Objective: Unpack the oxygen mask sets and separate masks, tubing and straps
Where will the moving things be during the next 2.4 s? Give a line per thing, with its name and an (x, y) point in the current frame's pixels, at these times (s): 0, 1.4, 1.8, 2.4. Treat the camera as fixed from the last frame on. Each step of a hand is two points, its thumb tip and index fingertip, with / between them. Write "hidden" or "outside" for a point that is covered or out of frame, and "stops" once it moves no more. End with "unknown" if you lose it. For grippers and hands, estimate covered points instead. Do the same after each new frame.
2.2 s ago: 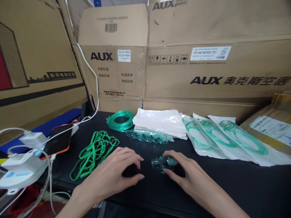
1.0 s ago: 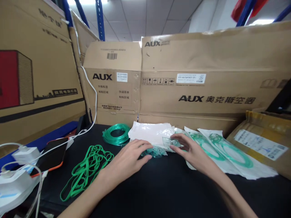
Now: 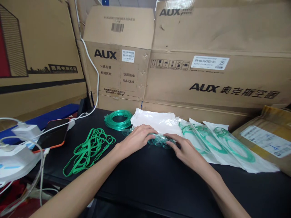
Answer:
white plastic pouch: (236, 147) hidden (177, 117) (142, 119)
coiled green tubing: (237, 148) hidden hidden (154, 116)
clear green oxygen mask: (220, 133) hidden hidden (139, 107)
left hand: (156, 135)/(158, 135) (159, 134)/(163, 134) (161, 126)/(161, 117) (140, 114)/(137, 116)

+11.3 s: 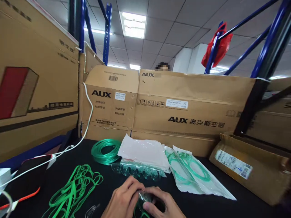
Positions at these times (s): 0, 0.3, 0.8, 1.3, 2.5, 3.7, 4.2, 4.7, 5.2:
clear green oxygen mask: (145, 200) (149, 189) (149, 196) (150, 190) (157, 199) hidden (157, 198) (145, 189) (146, 193)
green elastic strap: (143, 213) (143, 206) (144, 205) (144, 204) (140, 206) (89, 163) (78, 188) hidden hidden
metal nose clip: hidden (147, 185) hidden hidden hidden hidden (156, 197) (141, 189) (142, 192)
left hand: (137, 189)/(146, 191) (140, 187)/(139, 189) (146, 211)/(143, 217) (143, 203)/(143, 194) (151, 213)/(148, 203) (93, 153)/(90, 168) (130, 181)/(130, 189) (140, 183)/(141, 199) (142, 192)/(145, 188)

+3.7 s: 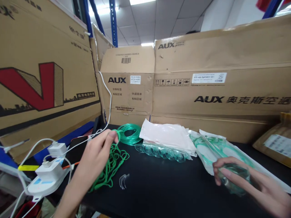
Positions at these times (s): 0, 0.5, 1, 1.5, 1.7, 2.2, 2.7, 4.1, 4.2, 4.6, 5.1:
clear green oxygen mask: hidden (186, 178) (172, 170) (174, 173) (171, 174) (174, 175) (172, 176) (174, 173) (174, 172) (174, 169) (174, 172)
green elastic strap: (116, 142) (111, 161) hidden hidden hidden hidden hidden hidden hidden hidden hidden
metal nose clip: hidden (183, 177) (167, 169) (169, 172) (167, 172) (169, 167) (167, 166) (165, 172) (164, 170) (149, 180) (125, 181)
left hand: (118, 134)/(118, 147) (155, 160)/(156, 167) (166, 163)/(168, 177) (168, 171)/(171, 168) (166, 171)/(169, 167) (171, 171)/(170, 172) (168, 170)/(170, 174) (167, 177)/(169, 165) (167, 176)/(169, 165) (151, 182)/(152, 179) (127, 189)/(131, 174)

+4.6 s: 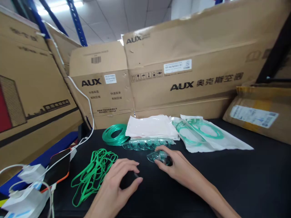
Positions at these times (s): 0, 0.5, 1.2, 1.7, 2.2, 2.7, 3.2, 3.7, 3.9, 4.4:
clear green oxygen mask: (159, 157) (157, 160) (155, 162) (176, 139) (172, 143) stops
metal nose clip: (136, 175) (115, 183) (112, 184) (113, 182) stops
white plastic pouch: (213, 133) (213, 133) (213, 133) (213, 133) (213, 133) (213, 133) (203, 129) (210, 117) (169, 112) (142, 121)
coiled green tubing: (210, 130) (210, 130) (210, 130) (210, 130) (210, 130) (210, 130) hidden hidden hidden (145, 119)
clear green oxygen mask: (196, 123) (196, 123) (196, 123) (196, 123) (196, 123) (196, 123) hidden hidden hidden (131, 118)
left hand: (138, 176)/(138, 173) (118, 190)/(120, 174) (118, 189)/(121, 175) (161, 141)/(163, 137) (161, 142)/(161, 138) (160, 142)/(161, 139) (161, 140)/(164, 137) (159, 135)/(162, 131) (153, 127)/(155, 122) (134, 121)/(135, 121)
right hand: (156, 160)/(154, 152) (155, 164)/(153, 155) (156, 168)/(152, 156) (173, 139)/(173, 133) (168, 145)/(166, 139) (168, 144)/(164, 138) (193, 127)/(194, 124) (203, 100)/(209, 104) (177, 112)/(176, 112) (171, 116)/(169, 118)

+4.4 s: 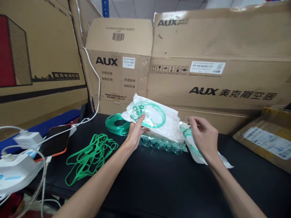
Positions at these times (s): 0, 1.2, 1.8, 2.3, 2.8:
white plastic pouch: (154, 117) (147, 110) (159, 124) stops
coiled green tubing: (153, 115) hidden (245, 114) (210, 148) (179, 177)
clear green oxygen mask: (138, 111) hidden (217, 105) (194, 140) (157, 199)
green elastic strap: (135, 114) hidden (206, 105) (183, 150) outside
left hand: (146, 114)/(145, 115) (133, 113)/(131, 108) (159, 128)/(156, 124) (155, 125)/(154, 124) (158, 183)/(159, 181)

